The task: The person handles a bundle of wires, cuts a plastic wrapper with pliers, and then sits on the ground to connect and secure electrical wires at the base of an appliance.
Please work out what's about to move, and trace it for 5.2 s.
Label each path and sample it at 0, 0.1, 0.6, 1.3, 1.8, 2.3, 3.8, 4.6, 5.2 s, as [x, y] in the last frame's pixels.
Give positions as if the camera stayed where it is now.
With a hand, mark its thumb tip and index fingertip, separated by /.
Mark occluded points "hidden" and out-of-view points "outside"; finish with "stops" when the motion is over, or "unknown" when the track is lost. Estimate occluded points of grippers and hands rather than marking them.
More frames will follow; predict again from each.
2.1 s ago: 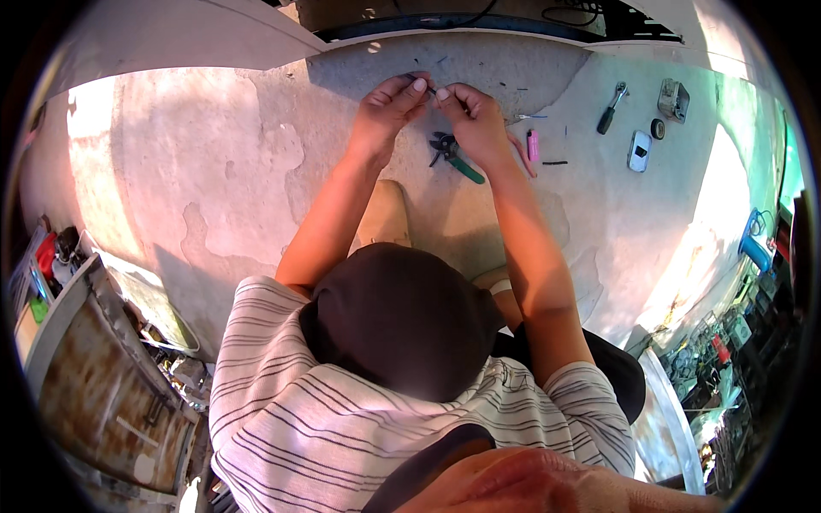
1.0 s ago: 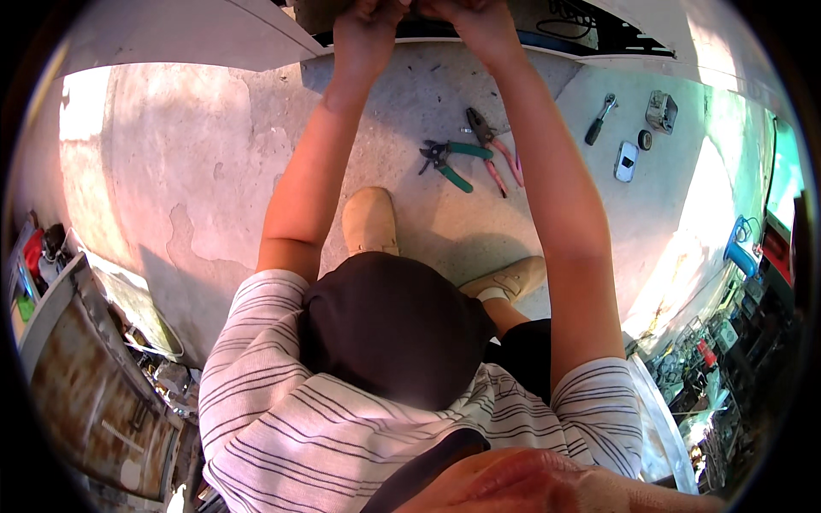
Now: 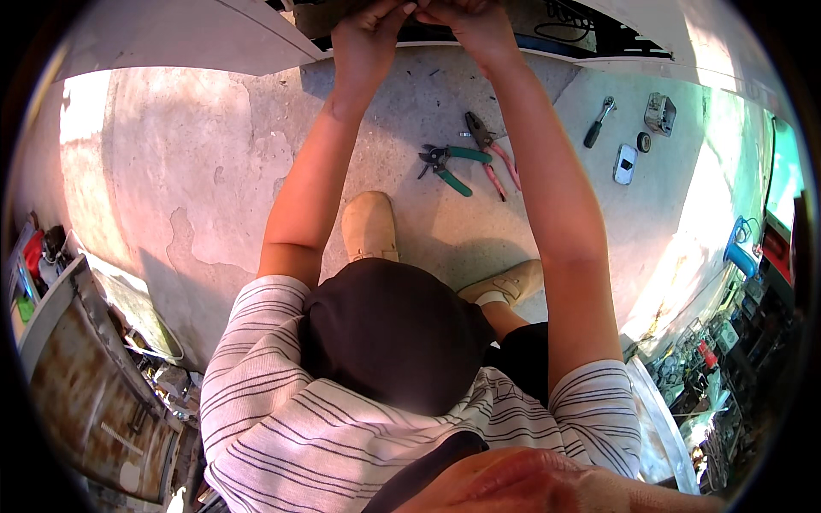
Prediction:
short black heat-shrink tube: hidden hidden [420, 35] [445, 85] [396, 70] [368, 62] [348, 65] [348, 70] [348, 75]
left hand: [408, 4]/outside [409, 4]/outside [402, 24]/[413, 22] [430, 96]/[429, 106] [398, 84]/[390, 65] [362, 57]/[375, 41] [369, 44]/[373, 49] [365, 48]/[371, 52] [365, 49]/[371, 55]
right hand: outside outside [437, 13]/[435, 11] [454, 76]/[450, 71] [409, 62]/[410, 60] [397, 42]/[403, 31] [394, 44]/[395, 39] stops

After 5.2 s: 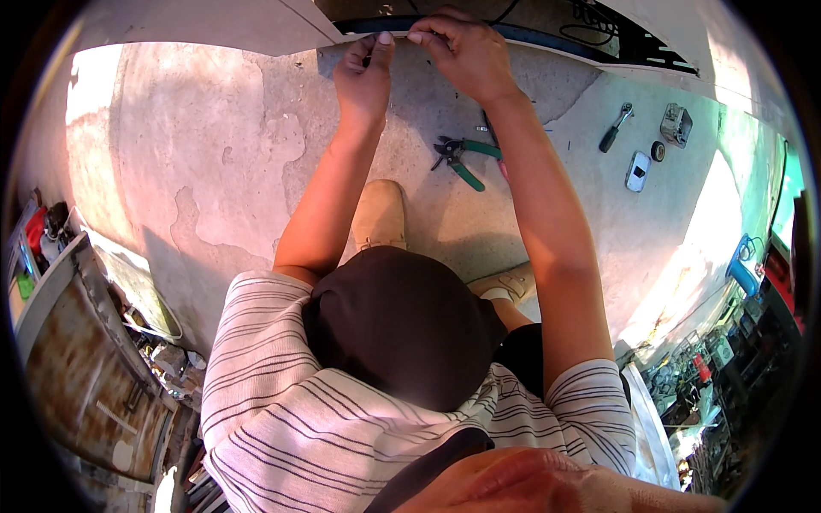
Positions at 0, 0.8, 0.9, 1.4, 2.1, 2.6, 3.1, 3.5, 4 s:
short black heat-shrink tube: [367, 60] [361, 47] [360, 44] [357, 47] [358, 50] [360, 50] [361, 52] [368, 58] [400, 39]
left hand: [386, 36]/[391, 42] [371, 40]/[380, 39] [381, 30]/[388, 38] [390, 28]/[391, 34] [390, 32]/[392, 33] [391, 34]/[393, 35] [389, 35]/[391, 35] [363, 45]/[378, 53] [381, 32]/[392, 28]

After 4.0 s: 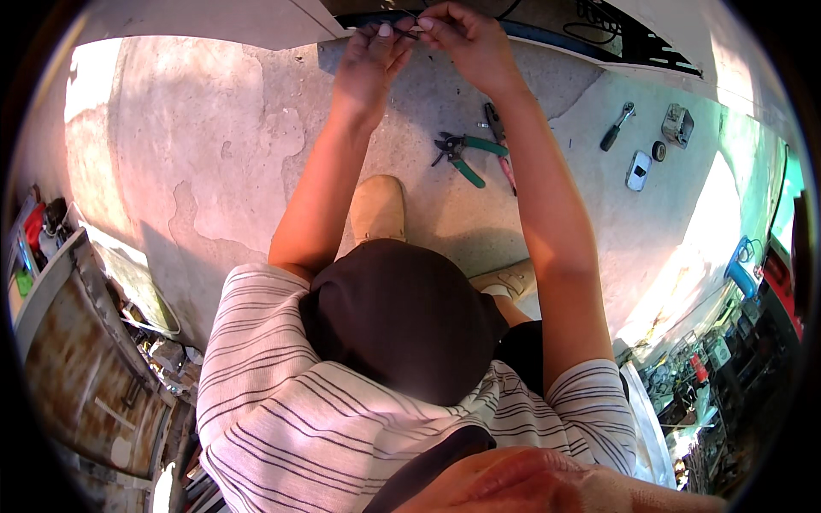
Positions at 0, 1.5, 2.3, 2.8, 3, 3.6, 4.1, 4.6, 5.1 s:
short black heat-shrink tube: [403, 33] [398, 10] [401, 13] [409, 15] [409, 14] hidden hidden hidden hidden
thin black electrical wire with stripped end: [414, 27] [414, 19] [414, 20] [420, 22] [421, 22] [422, 17] [423, 12] stops
left hand: [383, 26]/[395, 23] [375, 7]/[380, 3] [379, 5]/outside [392, 4]/outside [388, 1]/outside [403, 10]/[396, 1] [393, 5]/[387, 6] [406, 4]/[391, 10] [411, 9]/[397, 11]
right hand: [423, 22]/[421, 23] [416, 22]/[422, 30] [416, 25]/[423, 31] [419, 27]/[414, 19] [421, 25]/[419, 10] [422, 20]/[426, 10] [441, 14]/[441, 7] [438, 8]/[439, 8] [439, 14]/[448, 5]

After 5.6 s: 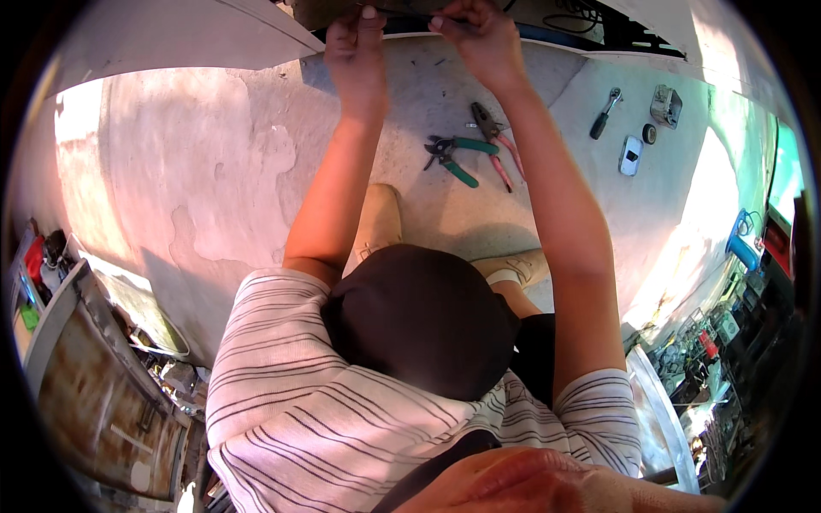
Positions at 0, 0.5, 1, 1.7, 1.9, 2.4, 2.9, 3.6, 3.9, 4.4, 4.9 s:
thin black electrical wire with stripped end: [408, 14] [430, 9] [411, 3] [406, 12] [414, 10] [412, 6] [397, 2] outside outside hidden hidden
left hand: [367, 15]/[365, 15] [387, 1]/[388, 6] [385, 2]/[381, 3] [406, 2]/[395, 10] [415, 0]/[407, 8] outside outside [380, 0]/outside outside outside outside
right hand: [434, 20]/[446, 14] [454, 9]/[454, 6] [430, 0]/[427, 7] [414, 15]/[398, 7] [425, 13]/[406, 7] [418, 13]/[406, 7] [410, 5]/[406, 6] outside [416, 0]/[414, 2] outside outside

